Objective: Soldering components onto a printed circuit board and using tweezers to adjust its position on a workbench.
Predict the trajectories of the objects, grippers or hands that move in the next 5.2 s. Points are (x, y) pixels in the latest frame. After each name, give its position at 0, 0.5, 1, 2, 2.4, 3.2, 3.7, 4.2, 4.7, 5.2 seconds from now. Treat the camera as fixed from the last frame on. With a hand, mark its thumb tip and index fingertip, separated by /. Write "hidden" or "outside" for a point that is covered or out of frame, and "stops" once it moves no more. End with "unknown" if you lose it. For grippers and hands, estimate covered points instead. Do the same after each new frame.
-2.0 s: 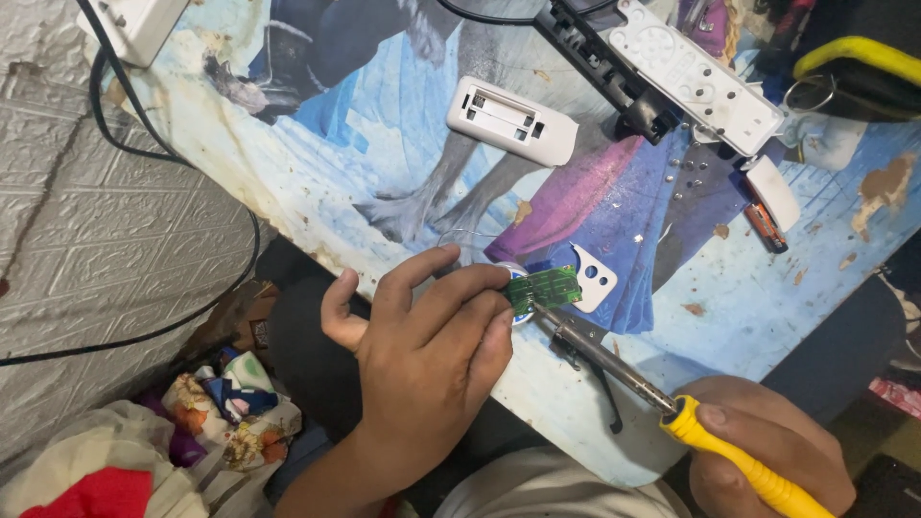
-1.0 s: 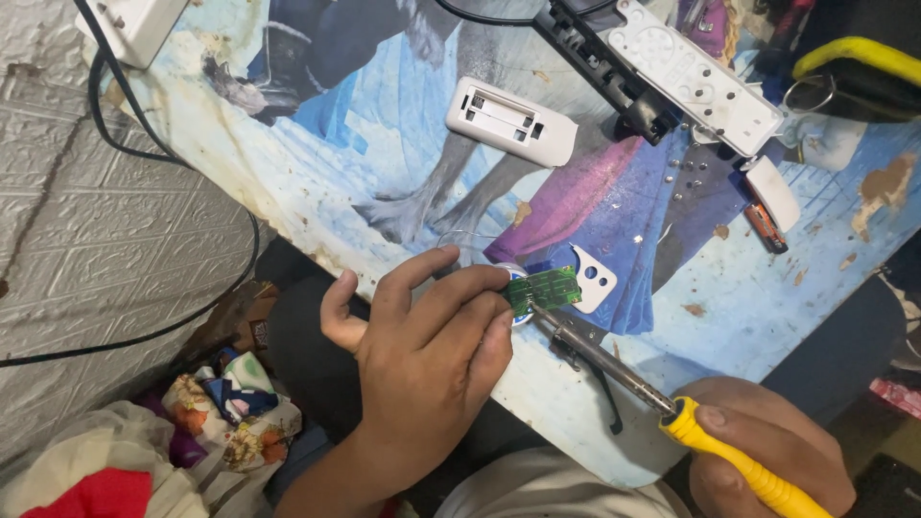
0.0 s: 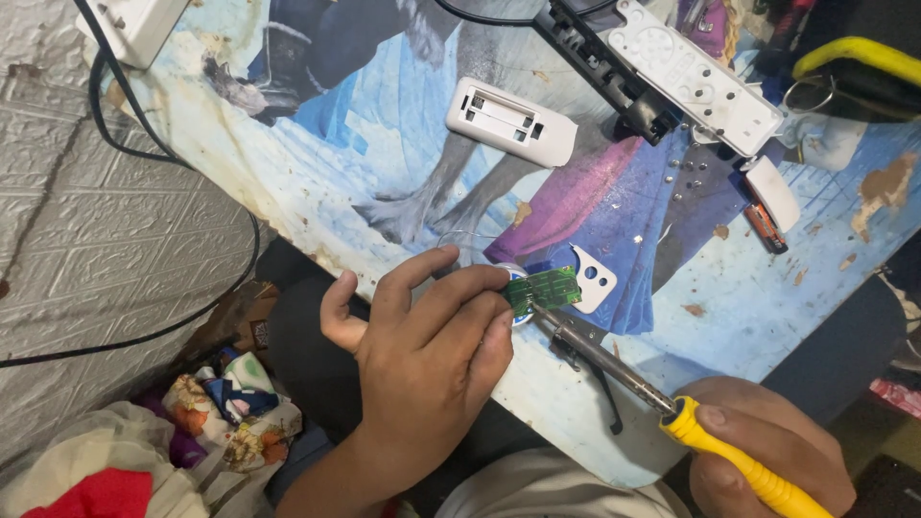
yellow-handled soldering iron: (684, 419) (695, 420) (682, 420) (682, 421) (681, 418) (696, 421) (706, 419) (747, 406) (741, 404) (745, 398)
left hand: (500, 310)/(505, 319) (502, 309)/(505, 315) (503, 311)/(505, 319) (503, 310)/(503, 318) (504, 310)/(504, 319) (505, 310)/(506, 316) (511, 316)/(509, 312) (508, 332)/(509, 316) (567, 340)/(540, 307) (538, 318)/(509, 278)
right hand: (714, 443)/(699, 407) (732, 436)/(715, 407) (713, 441)/(698, 406) (714, 435)/(701, 404) (710, 436)/(696, 404) (737, 430)/(718, 406) (740, 436)/(728, 401) (768, 422)/(775, 386) (763, 404)/(771, 384) (758, 410)/(780, 384)

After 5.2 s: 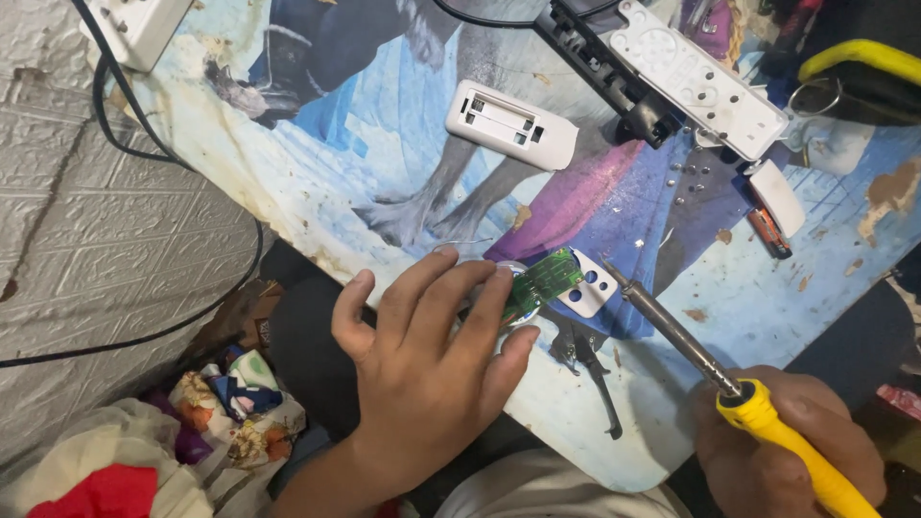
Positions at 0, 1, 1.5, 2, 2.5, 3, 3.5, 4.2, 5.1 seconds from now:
yellow-handled soldering iron: (745, 404) (751, 392) (748, 392) (747, 392) (745, 390) (744, 391) (744, 391) (740, 388) (733, 383)
green circuit board: (528, 288) (558, 343) (563, 349) (561, 349) (557, 351) (555, 350) (552, 343) (524, 301) (507, 302)
left hand: (536, 322)/(507, 282) (540, 370)/(525, 355) (540, 381)/(527, 365) (539, 385)/(527, 374) (539, 389)/(523, 374) (530, 389)/(517, 369) (532, 378)/(521, 365) (514, 334)/(497, 325) (503, 396)/(487, 394)
right hand: (758, 416)/(781, 390) (799, 406)/(722, 381) (755, 458)/(787, 413) (739, 447)/(783, 408) (743, 453)/(794, 410) (743, 444)/(778, 407) (745, 450)/(782, 406) (746, 447)/(776, 402) (733, 424)/(765, 385)

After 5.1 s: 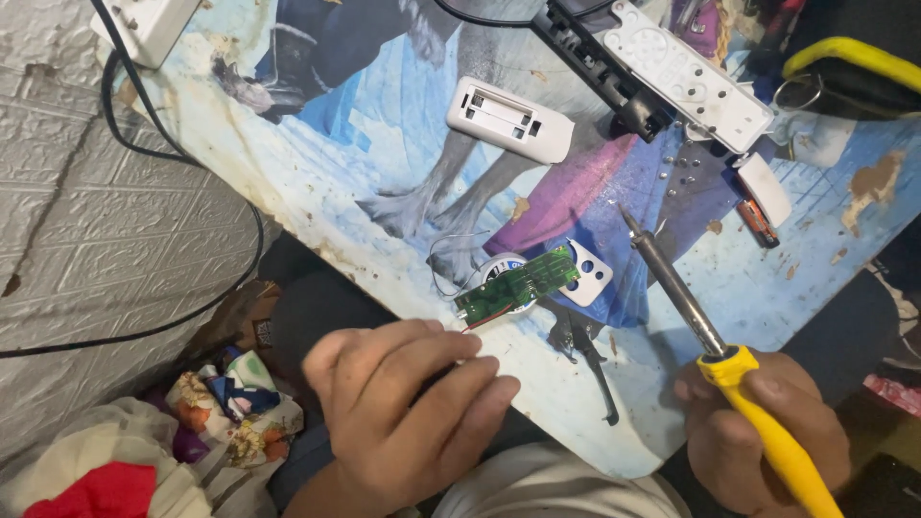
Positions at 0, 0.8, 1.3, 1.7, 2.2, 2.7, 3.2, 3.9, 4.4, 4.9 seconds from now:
yellow-handled soldering iron: (728, 367) (714, 387) (719, 366) (718, 345) (579, 224) (572, 227) (699, 178) (638, 263) (654, 253) (733, 245)
green circuit board: (517, 286) (517, 286) (517, 286) (517, 286) (492, 281) (489, 294) (472, 294) stops
spool of solder wire: (508, 283) (508, 283) (508, 283) (488, 275) (489, 275) (487, 273) (490, 267) (489, 268) (483, 263) (467, 274)
left hand: (507, 375)/(491, 375) (418, 283)/(415, 252) (434, 245)/(444, 255) (402, 275)/(412, 251) (394, 271)/(409, 247) (460, 282)/(471, 265) (452, 248)/(467, 249) (417, 223)/(418, 211) (401, 211)/(407, 203) (406, 231)/(407, 217)
right hand: (728, 406)/(758, 369) (713, 437)/(731, 403) (714, 416)/(737, 387) (698, 420)/(705, 383) (527, 312)/(556, 279) (515, 307)/(557, 287) (627, 240)/(662, 231) (688, 294)/(661, 239) (722, 293)/(692, 235) (775, 335)/(751, 247)

